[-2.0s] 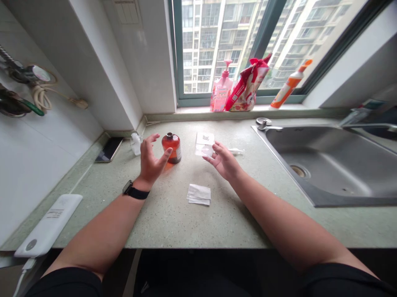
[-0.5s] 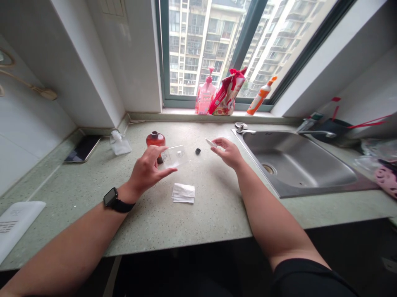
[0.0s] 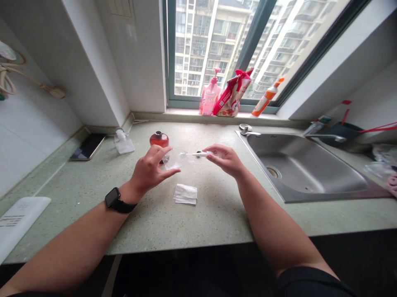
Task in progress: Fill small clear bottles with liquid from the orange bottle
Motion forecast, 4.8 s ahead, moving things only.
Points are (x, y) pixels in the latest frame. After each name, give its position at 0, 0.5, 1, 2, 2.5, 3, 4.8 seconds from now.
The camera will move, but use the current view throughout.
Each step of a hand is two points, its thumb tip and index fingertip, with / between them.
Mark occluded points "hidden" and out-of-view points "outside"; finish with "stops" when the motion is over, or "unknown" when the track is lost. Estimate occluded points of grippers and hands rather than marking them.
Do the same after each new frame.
clear square bottle: (174, 161) (182, 167) (189, 178) (186, 167) (188, 172) (188, 177) (118, 154)
white pump top with tube: (201, 154) (195, 159) (194, 159) (188, 154) (191, 157) (193, 162) (113, 145)
left hand: (180, 170)/(172, 150) (187, 178)/(179, 159) (186, 175)/(184, 167) (182, 171)/(177, 159) (183, 175)/(181, 162) (185, 180)/(182, 164) (103, 142)/(95, 132)
right hand: (205, 157)/(203, 153) (193, 166)/(195, 157) (194, 167)/(190, 153) (209, 157)/(203, 142) (200, 160)/(194, 149) (192, 165)/(186, 162) (198, 157)/(196, 149)

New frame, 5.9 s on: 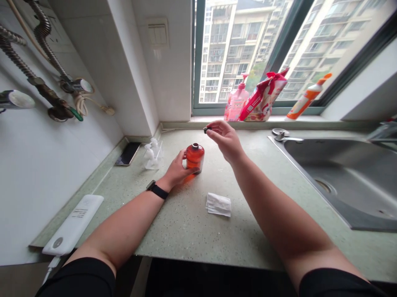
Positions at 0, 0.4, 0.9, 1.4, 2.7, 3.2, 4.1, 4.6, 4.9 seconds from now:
orange bottle: (195, 158) (195, 159) (196, 158) (196, 159) (179, 148) (173, 149) stops
black screw cap: (206, 130) (196, 145) (197, 145) (197, 145) (180, 138) (172, 138) stops
left hand: (201, 168)/(192, 149) (199, 167)/(193, 150) (199, 167)/(193, 149) (200, 167)/(193, 149) (185, 156)/(173, 143) (179, 153)/(165, 137) (198, 167)/(185, 175) (203, 173)/(189, 181) (202, 171)/(187, 179)
right hand: (206, 133)/(208, 131) (196, 147)/(196, 145) (202, 141)/(201, 141) (201, 147)/(196, 139) (202, 142)/(200, 132) (201, 148)/(197, 135) (222, 154)/(217, 153) (215, 177)/(217, 186) (220, 170)/(222, 181)

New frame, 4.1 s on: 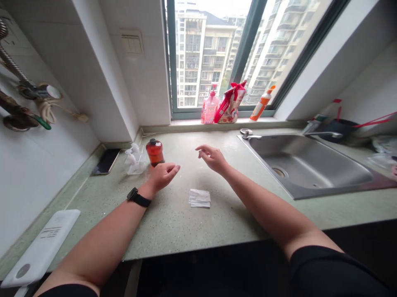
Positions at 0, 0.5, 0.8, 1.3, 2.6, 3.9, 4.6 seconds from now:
orange bottle: (155, 153) (155, 153) (155, 153) (155, 153) (156, 153) (202, 161) (200, 162)
black screw cap: (153, 141) (153, 141) (153, 141) (153, 141) (152, 141) hidden (201, 151)
left hand: (179, 167)/(167, 175) (184, 172)/(172, 181) (183, 171)/(170, 179) (180, 169)/(168, 178) (163, 153)/(150, 138) (203, 151)/(196, 152) (189, 148)/(186, 148)
right hand: (200, 153)/(195, 153) (195, 174)/(197, 182) (199, 167)/(201, 177) (198, 168)/(200, 177) (201, 163)/(200, 171) (197, 171)/(198, 158) (209, 153)/(207, 147)

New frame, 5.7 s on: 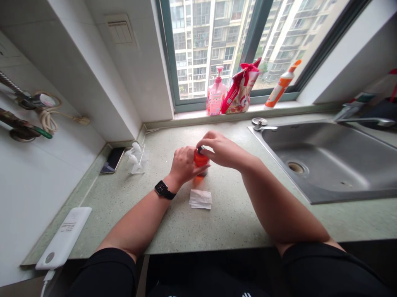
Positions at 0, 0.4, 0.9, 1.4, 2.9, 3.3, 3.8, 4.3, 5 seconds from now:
orange bottle: (201, 162) (201, 162) (201, 161) (201, 162) (212, 146) (206, 147) stops
clear square bottle: (137, 165) (137, 165) (137, 165) (137, 165) (137, 165) (137, 165) (133, 161) (138, 159) (188, 173)
white pump top with tube: (133, 158) (133, 158) (133, 158) (133, 158) (133, 158) (133, 158) (134, 153) (138, 149) (199, 169)
black screw cap: (200, 150) (201, 149) (204, 145) hidden (233, 161) (228, 160) stops
left hand: (210, 165)/(198, 153) (210, 165)/(198, 153) (208, 165)/(198, 152) (208, 166)/(197, 152) (219, 144)/(208, 134) (206, 150)/(194, 136) (146, 165)/(124, 158) (148, 164)/(130, 155) (195, 183)/(187, 166)
right hand: (201, 152)/(197, 150) (201, 152)/(201, 152) (203, 146)/(195, 146) (230, 152)/(229, 152) (228, 165)/(228, 162) (225, 164)/(224, 159) (228, 156)/(231, 144) (230, 155)/(228, 149) (189, 174)/(195, 168)

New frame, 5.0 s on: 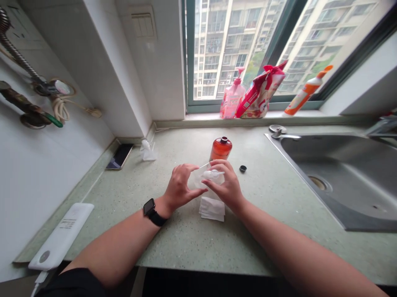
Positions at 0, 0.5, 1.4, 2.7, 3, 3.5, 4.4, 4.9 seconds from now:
clear square bottle: (200, 177) (201, 178) (202, 176) (197, 173) (197, 175) (190, 169) stops
white pump top with tube: (214, 175) (217, 176) (219, 178) (217, 173) (222, 178) (233, 172) (268, 162) (266, 172)
left hand: (208, 190)/(200, 169) (209, 190)/(201, 172) (206, 186)/(200, 167) (202, 182)/(196, 164) (202, 184)/(198, 166) (194, 178)/(189, 159) stops
right hand: (202, 179)/(209, 172) (205, 178)/(209, 173) (206, 183)/(205, 172) (210, 177)/(213, 168) (207, 179)/(208, 173) (221, 172)/(220, 168) (262, 165)/(261, 159) (261, 176)/(260, 170)

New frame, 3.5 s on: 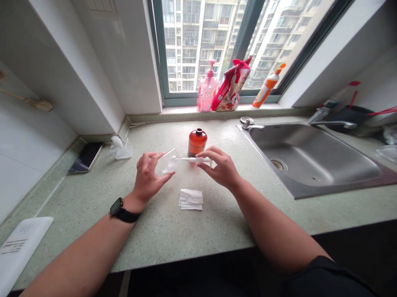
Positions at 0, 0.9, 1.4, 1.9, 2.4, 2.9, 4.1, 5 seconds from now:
clear square bottle: (167, 163) (168, 162) (170, 162) (170, 159) (173, 161) (174, 162) stops
white pump top with tube: (203, 161) (238, 150) (236, 159) (233, 160) stops
right hand: (196, 164)/(196, 159) (234, 153)/(233, 148) (234, 164)/(233, 158) (221, 151)/(222, 142) (192, 152)/(205, 135) (192, 151)/(210, 129) (195, 151)/(210, 130) (197, 153)/(209, 131)

